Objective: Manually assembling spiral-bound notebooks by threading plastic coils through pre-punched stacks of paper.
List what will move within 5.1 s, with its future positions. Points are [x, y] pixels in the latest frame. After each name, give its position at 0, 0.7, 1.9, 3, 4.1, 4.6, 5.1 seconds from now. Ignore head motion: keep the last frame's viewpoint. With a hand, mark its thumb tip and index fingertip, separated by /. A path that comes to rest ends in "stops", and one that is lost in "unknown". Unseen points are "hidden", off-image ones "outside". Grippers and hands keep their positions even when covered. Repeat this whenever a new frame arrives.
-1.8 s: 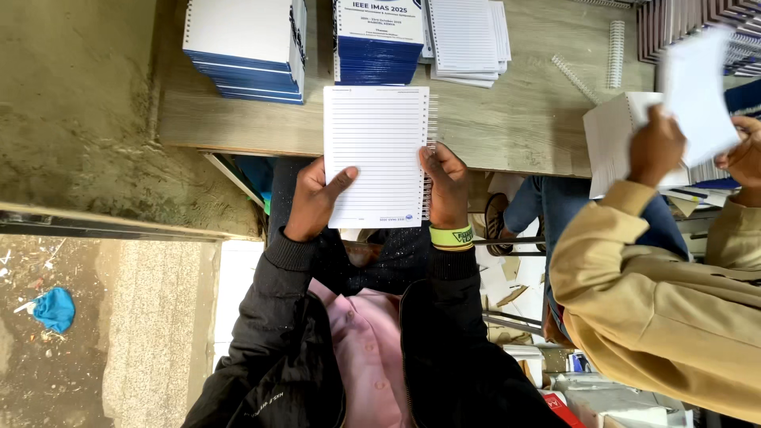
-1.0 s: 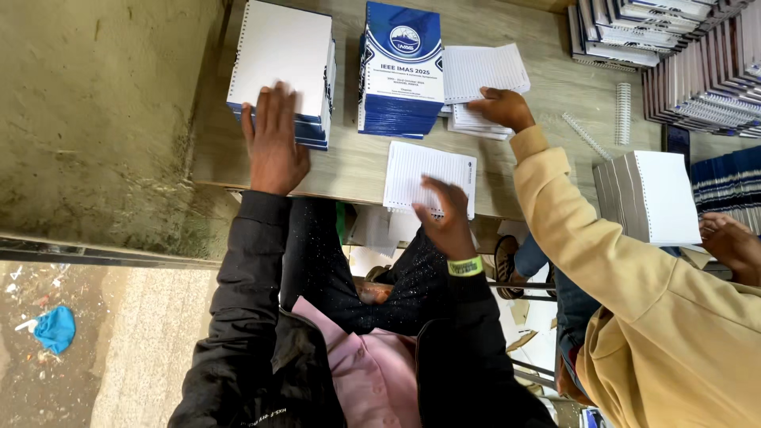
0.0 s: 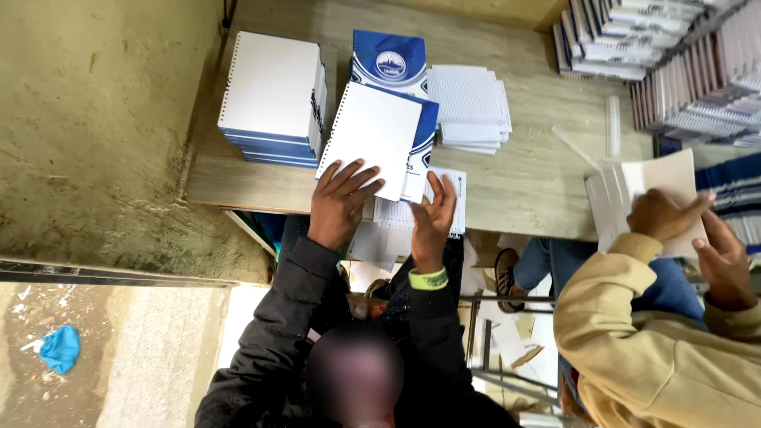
lined paper stack with coil: [421, 204] [421, 204] [365, 210] [376, 216] [483, 219] hidden hidden
white back cover: [370, 139] [440, 195] [474, 219] [427, 215] hidden hidden hidden
blue printed front cover: [420, 145] [450, 176] [495, 177] hidden hidden hidden hidden
left hand: [368, 192]/[385, 185] [413, 181]/[414, 165] [390, 236]/[389, 235] [394, 242]/[403, 240] [417, 296]/[418, 299] [378, 269]/[381, 269] [379, 270]/[381, 271]
right hand: [413, 196]/[442, 174] [457, 198]/[460, 181] [485, 239]/[492, 231] [440, 233]/[432, 228] [502, 240]/[500, 236] outside [458, 132]/[461, 98]

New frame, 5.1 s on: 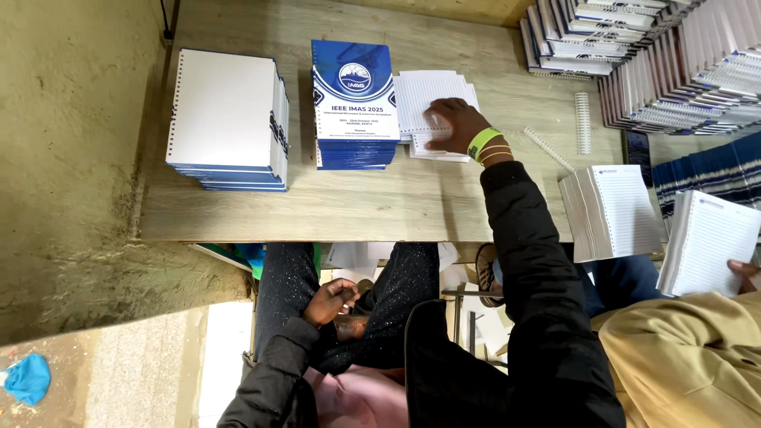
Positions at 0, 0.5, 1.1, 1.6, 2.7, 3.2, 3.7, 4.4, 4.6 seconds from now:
punched lined paper stack: [430, 100] [425, 95] [375, 240] [361, 234] [367, 267] [388, 208] [378, 219] [362, 228] [363, 227]
white binding coil: [548, 150] [548, 150] [548, 150] [548, 150] [548, 150] [548, 150] [548, 150] [492, 182] [445, 249]
left hand: [356, 291]/[358, 290] [354, 293]/[357, 292] [366, 260]/[359, 249] [343, 244]/[337, 222] [325, 263]/[319, 258] [353, 212]/[350, 205] [339, 248]/[342, 249] stops
right hand: [426, 146]/[427, 110] [431, 123]/[431, 108] [363, 282]/[365, 277] [380, 244]/[373, 237] [398, 271]/[401, 249] [416, 221]/[417, 209] [434, 208]/[431, 196] [478, 181]/[482, 193] [443, 229]/[428, 247]

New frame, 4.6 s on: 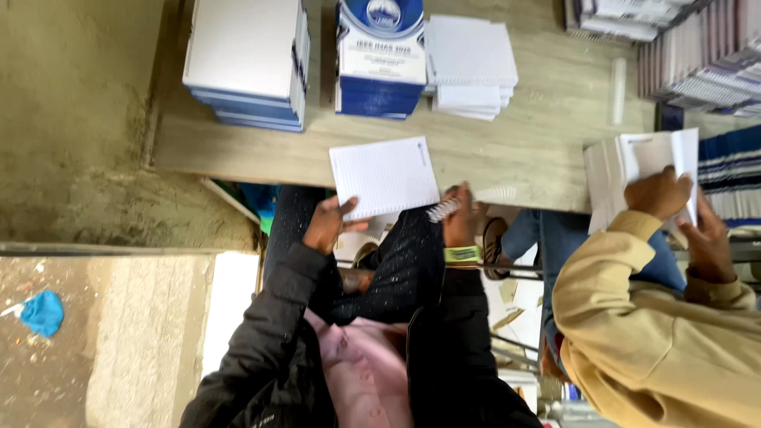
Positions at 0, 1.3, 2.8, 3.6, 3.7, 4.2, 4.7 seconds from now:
white binding coil: [470, 201] [389, 212] [392, 206] [381, 208] [380, 208] [379, 213] [372, 212]
left hand: [356, 194]/[358, 194] [362, 191]/[364, 193] [361, 208]/[360, 211] [354, 205]/[350, 211] [352, 207]/[347, 213] [354, 210]/[351, 203] [354, 210]/[356, 216]
right hand: [469, 181]/[451, 198] [364, 212]/[375, 211] [414, 193]/[413, 204] [418, 192]/[409, 213] [419, 188]/[409, 217] [403, 199]/[406, 213] [379, 220]/[390, 209]

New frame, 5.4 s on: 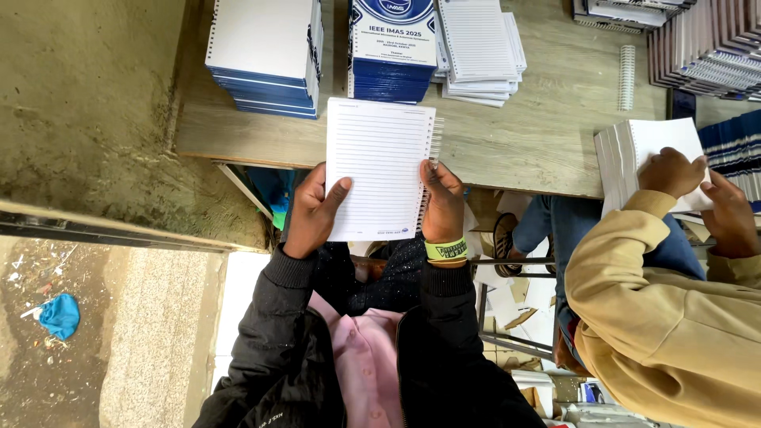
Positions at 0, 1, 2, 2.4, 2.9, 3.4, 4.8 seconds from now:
punched lined paper stack: [378, 170] [400, 144] [400, 144] [396, 139] [393, 173] [355, 147] [415, 157]
white binding coil: [430, 172] [404, 173] [404, 173] [385, 177] [420, 201] [394, 149] hidden
white back cover: [259, 31] [258, 26] [435, 122] [474, 140] [499, 161] [446, 146] hidden
blue printed front cover: [394, 24] [385, 42] [443, 102] [521, 103] [545, 120] hidden hidden
left hand: [348, 172]/[348, 161] [268, 75]/[277, 70] [407, 133]/[406, 119] [366, 164]/[367, 177] [397, 216]/[397, 215] [390, 189]/[388, 191] [382, 201]/[376, 183]
right hand: [431, 164]/[424, 166] [406, 97]/[396, 71] [438, 139]/[445, 155] [464, 177]/[478, 161] [490, 194]/[505, 176] [461, 173]/[463, 162] [428, 210]/[422, 206]

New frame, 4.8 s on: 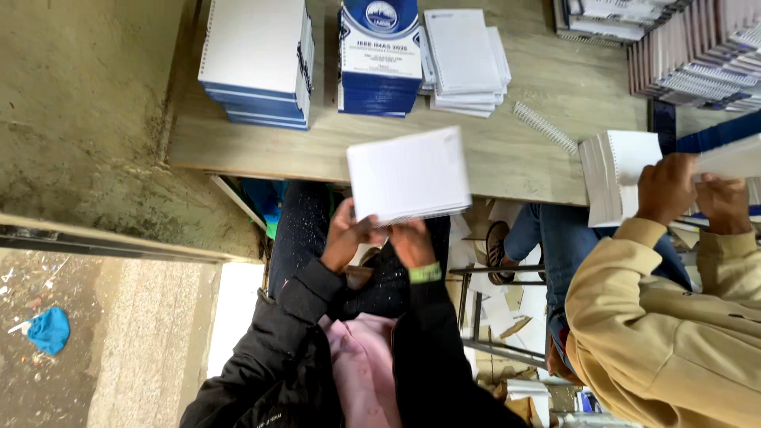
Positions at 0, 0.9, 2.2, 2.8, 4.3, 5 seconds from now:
punched lined paper stack: [408, 175] [621, 47] hidden hidden hidden hidden
punched lined paper stack: [461, 51] [461, 51] [521, 6] [397, 218] [413, 169] [414, 144]
left hand: [376, 219]/[370, 201] [365, 160]/[367, 157] [371, 167]/[370, 165] [381, 209]/[384, 203] [381, 168]/[382, 162] [388, 137]/[379, 130]
right hand: [421, 226]/[415, 222] [620, 97]/[608, 91] [524, 50]/[525, 45] [424, 241]/[436, 211] [443, 187]/[445, 169] [447, 158]/[446, 150]

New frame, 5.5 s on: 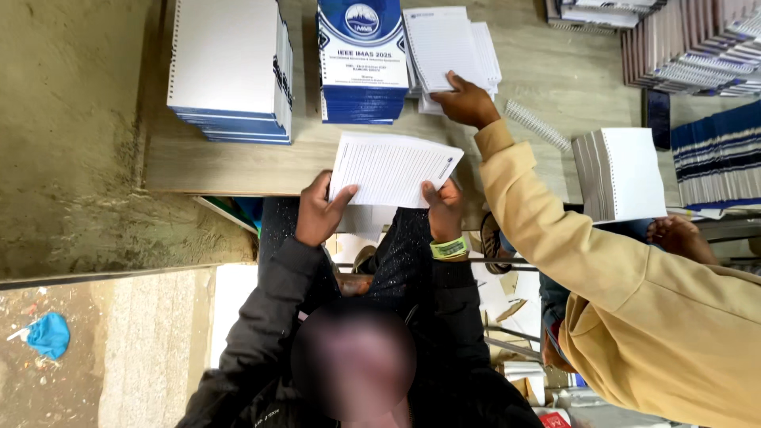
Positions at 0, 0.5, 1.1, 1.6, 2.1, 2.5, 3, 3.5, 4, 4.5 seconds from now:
punched lined paper stack: [394, 170] [372, 192] [373, 184] [370, 186] [374, 186] [376, 185] [372, 192] [381, 184] [384, 178] [384, 177]
white binding coil: [537, 125] [531, 120] [525, 117] [515, 113] [519, 123] [506, 159] [467, 177] [418, 199] [355, 228] [360, 229]
white binding coil: hidden hidden [525, 117] [519, 112] [521, 120] [512, 134] [503, 142] [517, 148] stops
left hand: [356, 184]/[347, 188] [338, 212]/[343, 217] [340, 210]/[344, 215] [339, 211]/[343, 216] [342, 211]/[346, 215] [344, 211]/[348, 215] [344, 215]/[348, 219] [350, 209]/[352, 213] [357, 199]/[358, 206] [360, 209]/[362, 211]
right hand: [424, 180]/[424, 172] [507, 92]/[493, 91] [522, 148]/[551, 131] [513, 132]/[532, 132] [513, 159]/[543, 138] [512, 157]/[541, 131] [522, 137]/[536, 132] [441, 192]/[435, 190] [367, 224]/[360, 216] [365, 218]/[369, 213]

